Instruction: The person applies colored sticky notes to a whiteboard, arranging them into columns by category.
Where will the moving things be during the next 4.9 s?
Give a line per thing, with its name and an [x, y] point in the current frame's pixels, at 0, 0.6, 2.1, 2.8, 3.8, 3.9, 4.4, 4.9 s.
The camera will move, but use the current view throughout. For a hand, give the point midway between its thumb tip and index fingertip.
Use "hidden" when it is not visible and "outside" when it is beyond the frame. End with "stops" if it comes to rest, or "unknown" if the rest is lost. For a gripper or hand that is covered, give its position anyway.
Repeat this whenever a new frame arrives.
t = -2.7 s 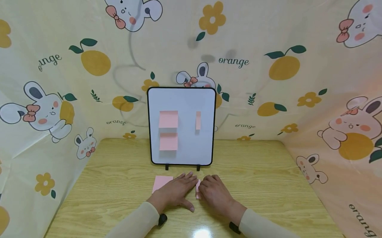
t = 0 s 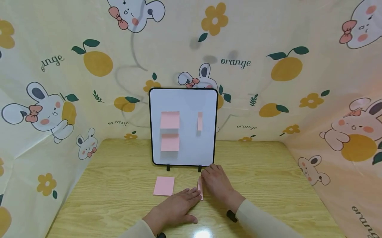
narrow pink sticky note: [200, 183] [202, 164] [198, 139] [199, 141] [199, 142] [199, 142] hidden hidden
right hand: [207, 177] [209, 166] [207, 143] [203, 142] [203, 154] [203, 154] [202, 155] [202, 158]

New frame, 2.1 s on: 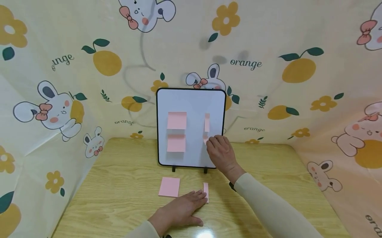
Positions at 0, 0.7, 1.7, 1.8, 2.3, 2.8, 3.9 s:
right hand: [214, 144] [210, 144] [209, 155] [209, 156] [209, 157] [209, 160] [209, 161]

